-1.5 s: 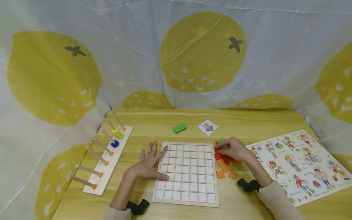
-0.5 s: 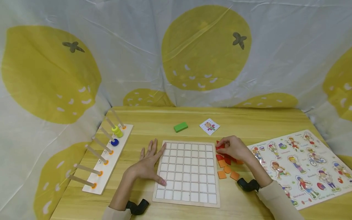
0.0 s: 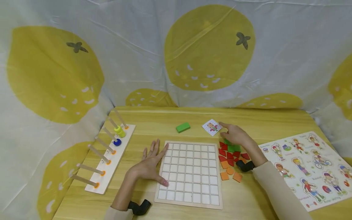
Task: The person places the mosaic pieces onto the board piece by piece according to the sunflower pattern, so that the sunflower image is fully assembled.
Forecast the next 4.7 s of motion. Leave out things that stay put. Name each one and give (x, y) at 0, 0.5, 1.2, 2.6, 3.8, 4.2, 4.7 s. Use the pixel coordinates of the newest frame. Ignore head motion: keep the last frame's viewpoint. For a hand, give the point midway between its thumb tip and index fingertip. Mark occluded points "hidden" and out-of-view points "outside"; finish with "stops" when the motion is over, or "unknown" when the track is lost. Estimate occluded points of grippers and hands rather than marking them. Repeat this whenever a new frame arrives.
right hand: (216, 129) (217, 130) (217, 133) (216, 148) (218, 148) stops

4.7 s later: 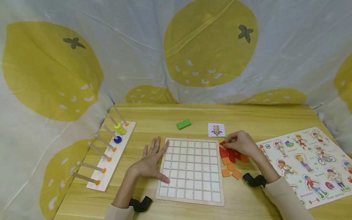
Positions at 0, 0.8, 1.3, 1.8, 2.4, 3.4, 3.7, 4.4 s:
red triangle tile: (222, 144) (203, 149) (202, 149) (199, 151) stops
right hand: (221, 146) (201, 150) (200, 149) (196, 152) (195, 152) (218, 149) stops

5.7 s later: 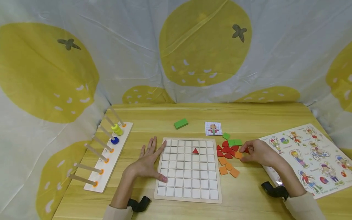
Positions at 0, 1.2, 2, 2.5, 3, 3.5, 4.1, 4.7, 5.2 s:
orange square tile: (239, 155) (188, 149) stops
red triangle tile: (226, 151) (226, 151) (226, 151) (226, 151) (226, 151) (226, 151) (225, 150) (225, 150) (202, 147)
right hand: (237, 158) (186, 151) (195, 146) (226, 140) (225, 149) (222, 150) (221, 153) (221, 154) (199, 150)

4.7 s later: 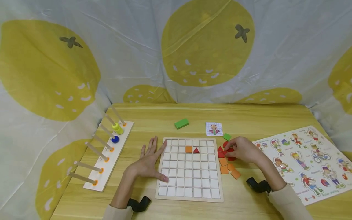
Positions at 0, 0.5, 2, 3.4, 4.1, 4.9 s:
red triangle tile: (226, 151) (203, 148) (182, 149) stops
right hand: (222, 155) (200, 150) (179, 152) (223, 159) (221, 163) (222, 164)

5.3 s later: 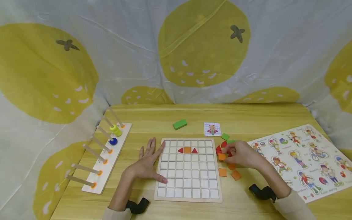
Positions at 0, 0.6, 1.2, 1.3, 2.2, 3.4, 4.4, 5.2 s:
orange square tile: (222, 156) (197, 157) stops
orange circle tile: (232, 167) (232, 167) (232, 167) (232, 167) (232, 167) (232, 164) (227, 160) (190, 157)
right hand: (219, 160) (195, 159) (193, 159) (193, 159) (200, 154) (229, 167) (223, 162) (186, 159)

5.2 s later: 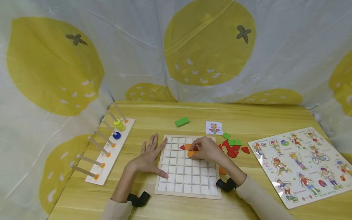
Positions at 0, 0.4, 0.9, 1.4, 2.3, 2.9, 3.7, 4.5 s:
orange square tile: (222, 170) (222, 170) (222, 170) (222, 170) (224, 162) (193, 154) (183, 154) (181, 154)
right hand: (187, 156) (186, 156) (191, 152) (220, 165) (222, 163) (193, 156) (179, 156) (198, 147)

